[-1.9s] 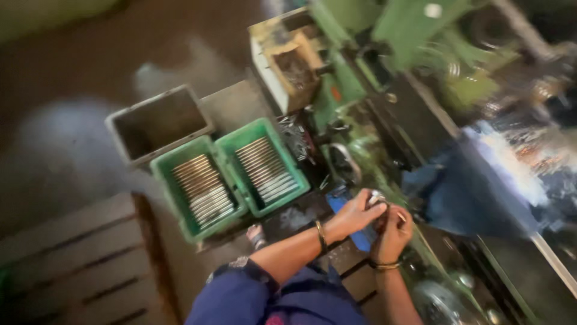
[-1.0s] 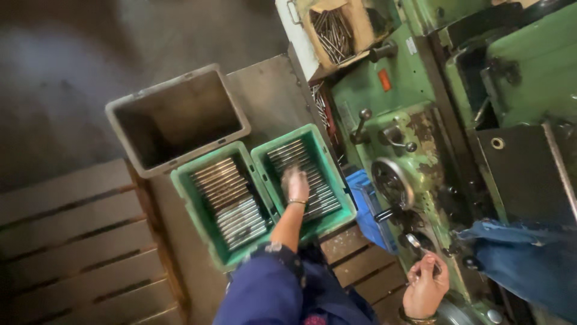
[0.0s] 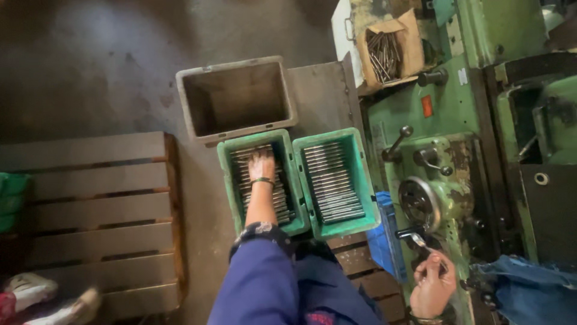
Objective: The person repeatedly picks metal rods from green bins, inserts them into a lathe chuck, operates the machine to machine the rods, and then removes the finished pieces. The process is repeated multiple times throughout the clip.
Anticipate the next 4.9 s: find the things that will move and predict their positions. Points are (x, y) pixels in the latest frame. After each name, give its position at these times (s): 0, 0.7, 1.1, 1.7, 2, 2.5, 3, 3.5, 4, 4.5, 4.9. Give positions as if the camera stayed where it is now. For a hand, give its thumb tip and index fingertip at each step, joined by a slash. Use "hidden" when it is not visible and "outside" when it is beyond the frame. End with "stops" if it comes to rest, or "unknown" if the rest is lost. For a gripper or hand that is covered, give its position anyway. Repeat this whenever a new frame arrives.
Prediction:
steel rod: (260, 157) (416, 267) outside outside outside outside outside outside outside outside outside
metal drive dog clamp: (421, 244) (455, 288) outside outside outside outside outside outside outside outside outside
left hand: (268, 159)/(268, 152) (422, 247)/(424, 263) outside outside outside outside outside outside outside outside outside
right hand: (435, 257)/(432, 254) (468, 309)/(465, 300) outside outside outside outside outside outside outside outside outside

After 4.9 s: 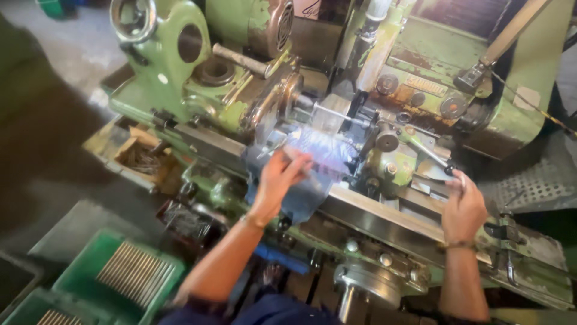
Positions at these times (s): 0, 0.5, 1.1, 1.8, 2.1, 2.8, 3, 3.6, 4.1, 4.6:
steel rod: (298, 161) (327, 133) (321, 140) (323, 141) (322, 135) (326, 133) (326, 134) (326, 131) (327, 133) (328, 112)
steel rod: (335, 113) (339, 125) (335, 131) (335, 132) (333, 128) (318, 143) (319, 143) (321, 146) (322, 148) (352, 123)
metal drive dog clamp: (283, 146) hidden hidden hidden hidden (310, 127) (310, 127) (308, 124) (308, 126) (312, 106)
metal drive dog clamp: (315, 107) (317, 118) (314, 126) (316, 126) (314, 123) hidden hidden hidden hidden (343, 106)
tailstock lever with black knob: (429, 154) (413, 157) (408, 158) (408, 158) (408, 160) (403, 161) (403, 162) (400, 159) (404, 152) (418, 148)
left hand: (301, 160)/(301, 157) (335, 117)/(337, 124) (327, 125)/(329, 131) (328, 124)/(328, 128) (326, 121)/(327, 126) (322, 126)/(322, 131) (322, 127)/(320, 131) (319, 127)/(321, 129) (318, 126)/(321, 129) (354, 109)/(355, 102)
right hand: (458, 182)/(455, 175) (427, 170)/(431, 172) (423, 169)/(427, 173) (422, 169)/(427, 172) (423, 168)/(427, 172) (415, 174)/(419, 181) (415, 174)/(418, 182) (411, 172)/(415, 181) (417, 168)/(419, 159) (513, 272)/(504, 263)

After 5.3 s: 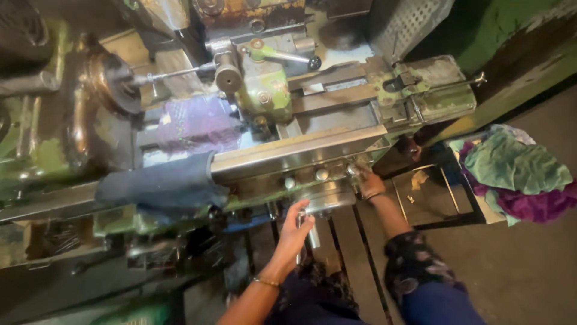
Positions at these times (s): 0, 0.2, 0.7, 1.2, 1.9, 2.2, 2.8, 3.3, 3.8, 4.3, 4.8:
steel rod: (300, 227) (292, 223) (215, 259) (151, 320) outside outside outside outside hidden hidden hidden
metal drive dog clamp: (302, 215) (293, 214) (221, 249) (163, 301) outside outside (178, 294) (207, 296) (177, 300) (171, 315) outside
left hand: (313, 219)/(308, 203) (303, 218)/(297, 203) (225, 246)/(218, 247) (159, 307)/(154, 307) outside outside outside outside outside outside outside
right hand: (355, 179)/(357, 170) (348, 171)/(347, 172) (243, 227)/(231, 233) (190, 272)/(184, 283) outside (147, 314)/(147, 312) (189, 303)/(189, 299) (212, 300)/(215, 295) (182, 305)/(189, 303) (178, 317)/(183, 317) outside/(186, 323)

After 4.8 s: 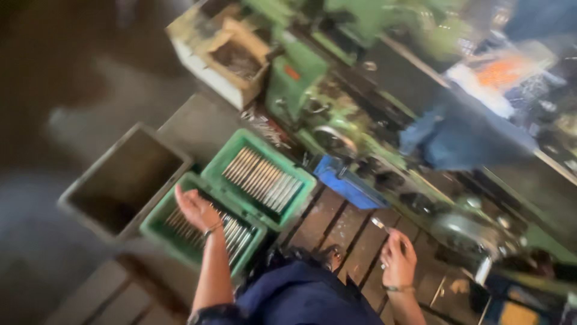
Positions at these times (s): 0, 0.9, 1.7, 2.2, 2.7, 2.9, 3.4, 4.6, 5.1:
steel rod: hidden hidden hidden hidden hidden hidden hidden outside (523, 66)
steel rod: (189, 199) (447, 239) (490, 223) (469, 252) (526, 264) (531, 259) (543, 238) outside (518, 76)
metal drive dog clamp: hidden hidden hidden hidden hidden hidden hidden outside (500, 49)
metal drive dog clamp: (380, 224) (464, 237) (505, 220) (508, 231) (541, 233) (547, 232) (559, 228) outside (500, 62)
left hand: (196, 192)/(186, 185) (457, 209)/(464, 234) (505, 199)/(499, 215) (485, 200)/(492, 227) (559, 236)/(548, 243) (571, 237)/(553, 238) outside/(560, 225) outside (520, 61)/(516, 72)
right hand: (394, 237)/(391, 230) (471, 254)/(475, 246) (552, 255)/(530, 253) (530, 250)/(540, 246) (560, 238)/(570, 233) (574, 239)/outside outside outside outside

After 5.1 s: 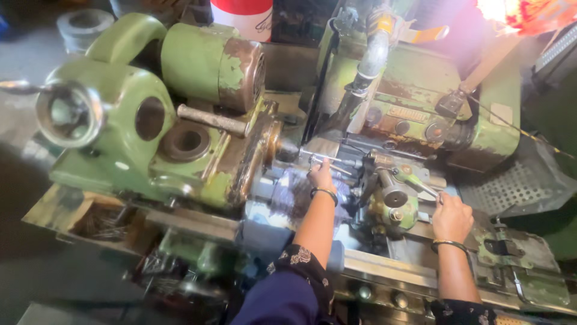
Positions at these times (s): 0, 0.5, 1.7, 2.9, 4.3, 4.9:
steel rod: (330, 159) (333, 165) (326, 170) (315, 178) (318, 188) (329, 253)
steel rod: (332, 168) (319, 174) (330, 164) (319, 167) (314, 166) (368, 169)
metal drive dog clamp: (305, 153) (305, 161) hidden hidden (299, 178) (318, 227)
metal drive dog clamp: (312, 162) (294, 167) (311, 160) (302, 163) (295, 160) (350, 167)
tailstock lever with black knob: (420, 185) (420, 190) (423, 190) (417, 197) (440, 199) (440, 199)
left hand: (326, 156)/(329, 165) (327, 161)/(330, 166) (326, 159)/(328, 164) (316, 161)/(316, 167) (313, 160)/(315, 161) (340, 227)/(324, 202)
right hand: (438, 200)/(440, 195) (440, 207)/(440, 202) (441, 205)/(443, 202) (433, 209)/(439, 216) (520, 282)/(511, 273) (441, 321)/(446, 313)

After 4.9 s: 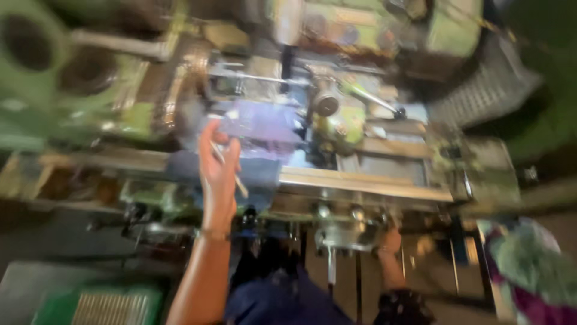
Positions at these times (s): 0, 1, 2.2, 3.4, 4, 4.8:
steel rod: (231, 172) (180, 304) (67, 324) hidden hidden hidden
steel rod: hidden hidden hidden hidden outside (136, 313)
metal drive dog clamp: (216, 149) (190, 286) (92, 304) (156, 271) (145, 290) (145, 302)
left hand: (237, 144)/(220, 123) (190, 288)/(180, 292) (64, 318)/(74, 310) outside outside (110, 299)/(149, 283)
right hand: (382, 219)/(388, 211) (213, 260)/(214, 276) (121, 290)/(123, 291) (163, 274)/(167, 271) (154, 288)/(155, 286) (162, 308)/(165, 299)

